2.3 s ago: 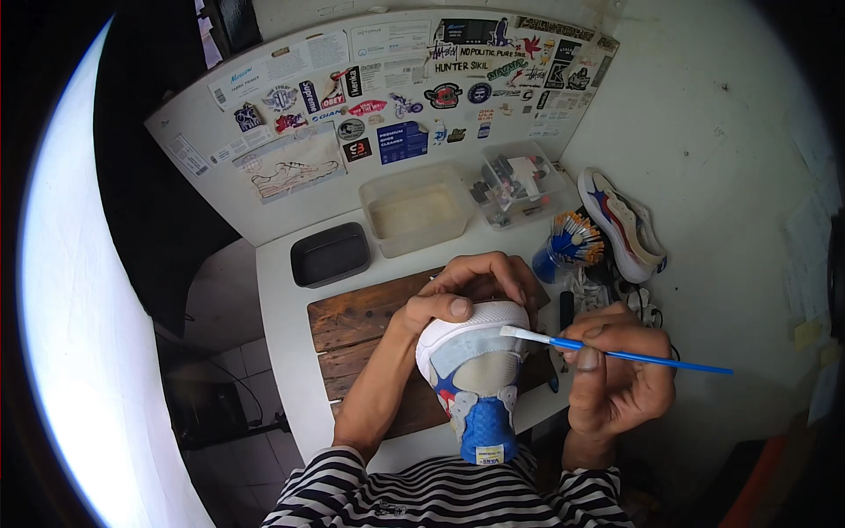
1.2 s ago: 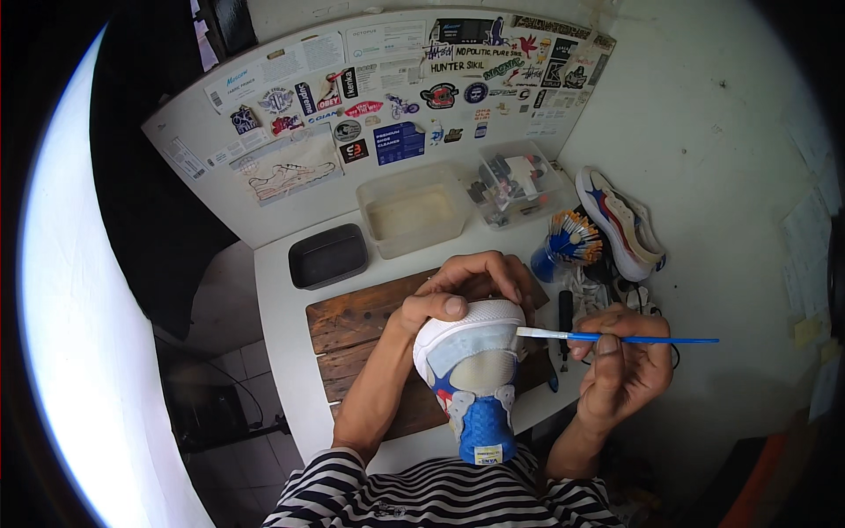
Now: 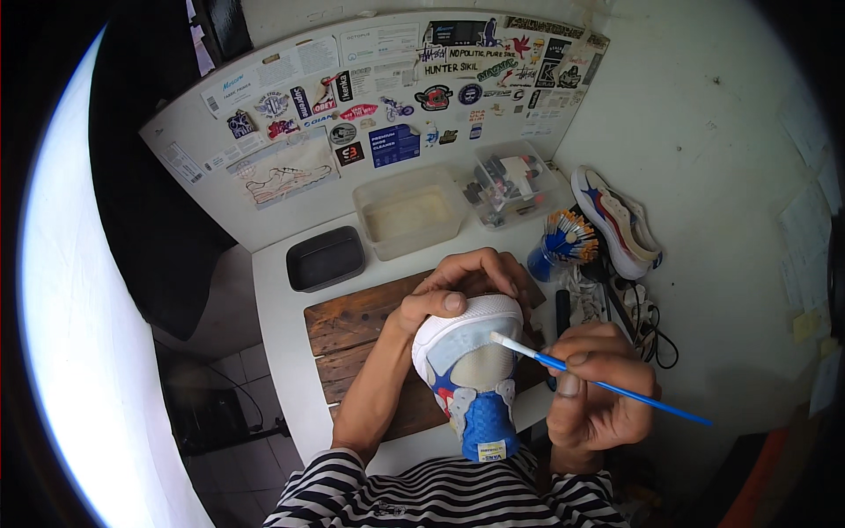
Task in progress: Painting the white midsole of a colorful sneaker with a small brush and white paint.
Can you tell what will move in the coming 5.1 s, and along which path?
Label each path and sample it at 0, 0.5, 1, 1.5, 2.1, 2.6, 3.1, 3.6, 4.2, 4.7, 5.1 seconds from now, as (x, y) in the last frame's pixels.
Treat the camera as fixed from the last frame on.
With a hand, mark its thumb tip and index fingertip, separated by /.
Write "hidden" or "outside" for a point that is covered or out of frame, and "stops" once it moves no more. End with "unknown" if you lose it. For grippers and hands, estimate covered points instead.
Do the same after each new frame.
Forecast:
white, blue and red sneaker: (475, 374) (479, 374) (481, 375) (482, 375) (482, 376) (481, 375) (428, 363) (411, 376) (422, 376) (434, 373) (450, 374)
blue-handled paintbrush: (601, 383) (582, 404) (595, 390) (598, 388) (611, 356) (607, 363) (574, 257) (483, 243) (507, 240) (513, 249) (601, 294)
left hand: (448, 309)/(510, 296) (461, 306)/(515, 293) (461, 307)/(514, 291) (463, 306)/(514, 292) (455, 306)/(507, 289) (454, 302)/(507, 289) (353, 304)/(416, 280) (322, 333)/(383, 299) (339, 334)/(399, 297) (362, 318)/(418, 286) (395, 317)/(446, 285)
right hand: (559, 369)/(582, 353) (545, 381)/(564, 366) (552, 369)/(575, 353) (556, 369)/(579, 352) (581, 340)/(595, 329) (578, 352)/(591, 341) (562, 259)/(560, 248) (476, 252)/(485, 252) (497, 242)/(503, 243) (499, 257)/(501, 247) (594, 290)/(592, 282)

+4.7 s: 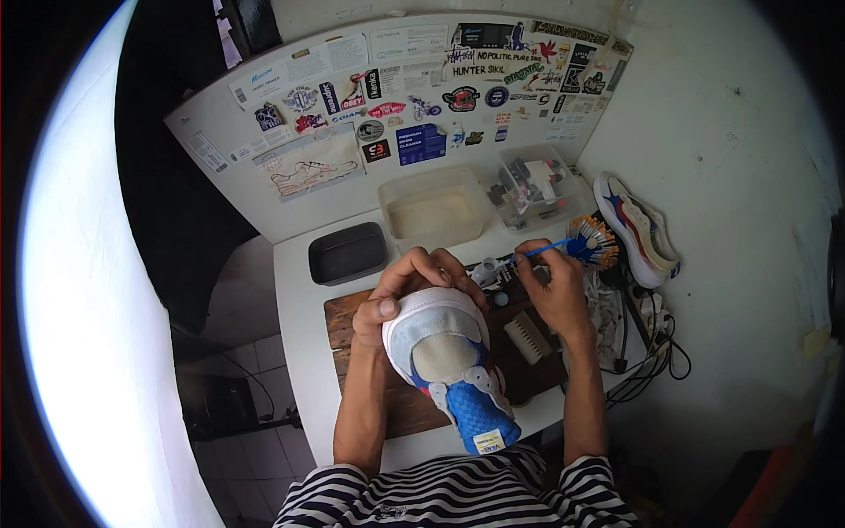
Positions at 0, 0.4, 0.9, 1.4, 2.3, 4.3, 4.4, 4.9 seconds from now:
white, blue and red sneaker: (453, 370) (469, 371) (471, 374) (472, 375) (470, 374) (455, 381) (456, 382) (465, 383)
blue-handled paintbrush: (535, 252) (619, 299) (581, 332) (589, 333) (586, 344) (568, 347) (572, 351) (582, 349)
left hand: (385, 312)/(442, 283) (418, 312)/(469, 283) (422, 310)/(473, 284) (421, 316)/(474, 288) (420, 313)/(471, 288) (394, 312)/(467, 294) (395, 312)/(469, 294) (412, 317)/(481, 295)
right hand: (521, 260)/(523, 250) (613, 295)/(612, 288) (550, 330)/(562, 317) (566, 325)/(576, 313) (554, 335)/(564, 324) (535, 344)/(547, 330) (537, 343)/(553, 330) (558, 342)/(567, 331)

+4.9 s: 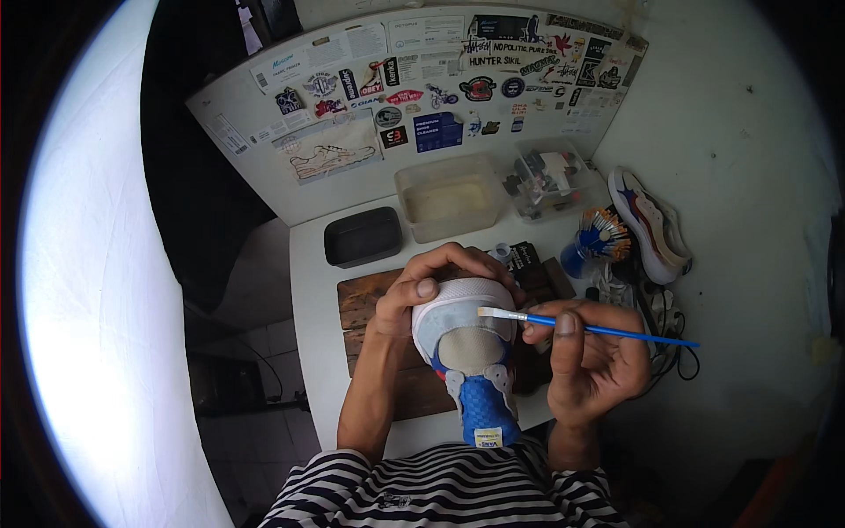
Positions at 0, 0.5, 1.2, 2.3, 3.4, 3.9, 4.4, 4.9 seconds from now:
white, blue and red sneaker: (471, 360) (478, 363) (481, 363) (488, 352) stops
blue-handled paintbrush: (589, 329) (605, 328) (607, 325) (596, 367) (546, 416) (539, 416) (544, 420) (554, 410)
left hand: (422, 290)/(492, 274) (432, 290)/(499, 277) (436, 292)/(502, 279) (457, 279)/(506, 263) (467, 284)/(503, 261) stops
right hand: (565, 320)/(574, 310) (570, 312)/(583, 306) (577, 308)/(588, 299) (551, 336)/(580, 327) (510, 381)/(530, 371) (507, 380)/(536, 372) (509, 382)/(533, 372) (524, 379)/(539, 365)

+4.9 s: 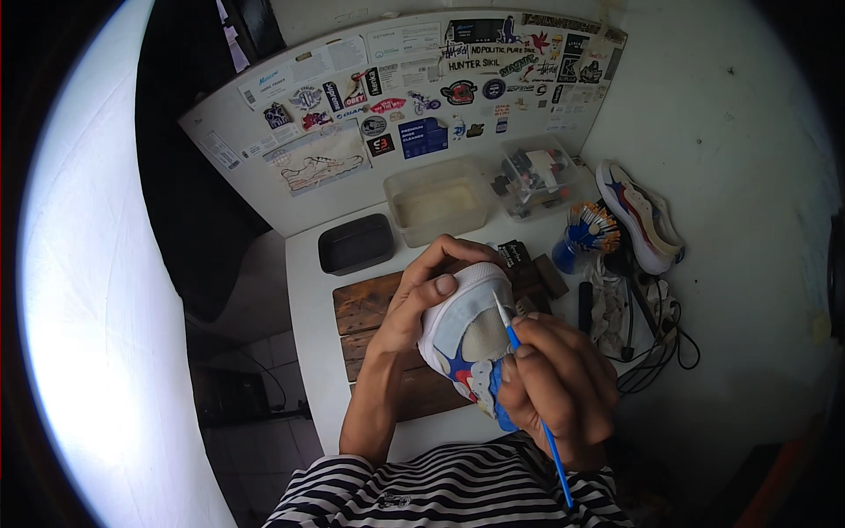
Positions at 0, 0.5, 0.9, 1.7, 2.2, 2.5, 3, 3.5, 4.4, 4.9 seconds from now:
white, blue and red sneaker: (473, 347) (482, 350) (482, 351) (486, 355) (491, 360) (490, 360) (483, 358) (446, 371) (479, 372) (478, 373)
blue-handled paintbrush: (536, 399) (582, 353) (591, 335) (613, 302) (604, 331) (612, 337) (619, 301) (606, 311) (529, 224) (512, 228)
left hand: (448, 285)/(486, 261) (451, 288)/(490, 264) (451, 290)/(490, 266) (459, 292)/(497, 270) (470, 297)/(504, 273) (471, 296)/(505, 274) (456, 295)/(495, 269) (363, 327)/(436, 290) (432, 302)/(490, 307) (439, 302)/(493, 311)
right hand: (505, 368)/(518, 353) (544, 335)/(560, 323) (555, 320)/(571, 308) (586, 294)/(594, 285) (539, 318)/(558, 304) (565, 311)/(574, 310) (580, 294)/(591, 286) (615, 306)/(607, 303) (517, 236)/(517, 229) (503, 239)/(505, 233)

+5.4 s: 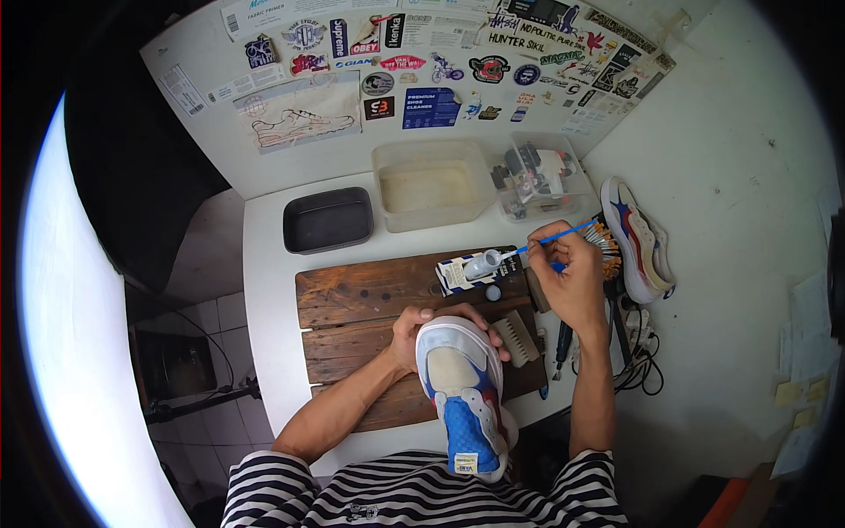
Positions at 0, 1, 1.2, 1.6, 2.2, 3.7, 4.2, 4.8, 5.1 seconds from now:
blue-handled paintbrush: (545, 240) (536, 368) (531, 370) (527, 369) (526, 369) (544, 384) (522, 382) (532, 388) (534, 385)
right hand: (533, 245)/(537, 240) (528, 367)/(538, 355) (520, 368)/(530, 356) (515, 366)/(526, 355) (509, 366)/(522, 356) (521, 377)/(534, 371) (496, 380)/(510, 369) (509, 382)/(523, 374) (508, 380)/(521, 373)

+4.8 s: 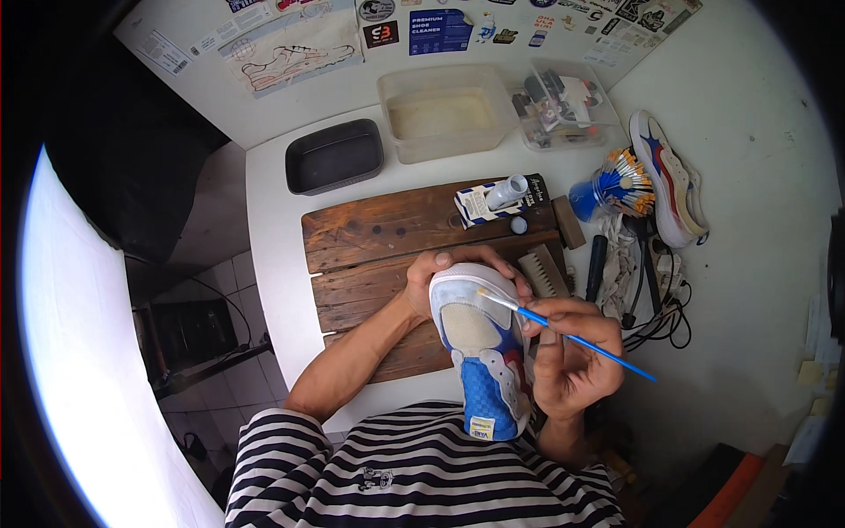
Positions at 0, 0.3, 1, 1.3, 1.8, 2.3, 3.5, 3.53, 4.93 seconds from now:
white, blue and red sneaker: (482, 351) (481, 350) (497, 342) (538, 365) (502, 357) (371, 170) (428, 94) (430, 93) (453, 103)
blue-handled paintbrush: (566, 334) (569, 331) (615, 329) (647, 333) (634, 206) (663, 118) (546, 162) (544, 163) (621, 172)
left hand: (437, 253)/(508, 274) (439, 253)/(509, 272) (434, 251)/(510, 259) (403, 275)/(500, 262) (370, 293)/(489, 294) (274, 179)/(331, 122) (369, 63)/(390, 37) (370, 63)/(390, 37) (396, 58)/(424, 37)
right hand: (541, 326)/(557, 317) (539, 324)/(554, 315) (621, 338)/(621, 328) (649, 353)/(649, 341) (650, 212)/(640, 196) (663, 117)/(650, 103) (533, 168)/(544, 169) (531, 168)/(542, 169) (619, 163)/(616, 171)

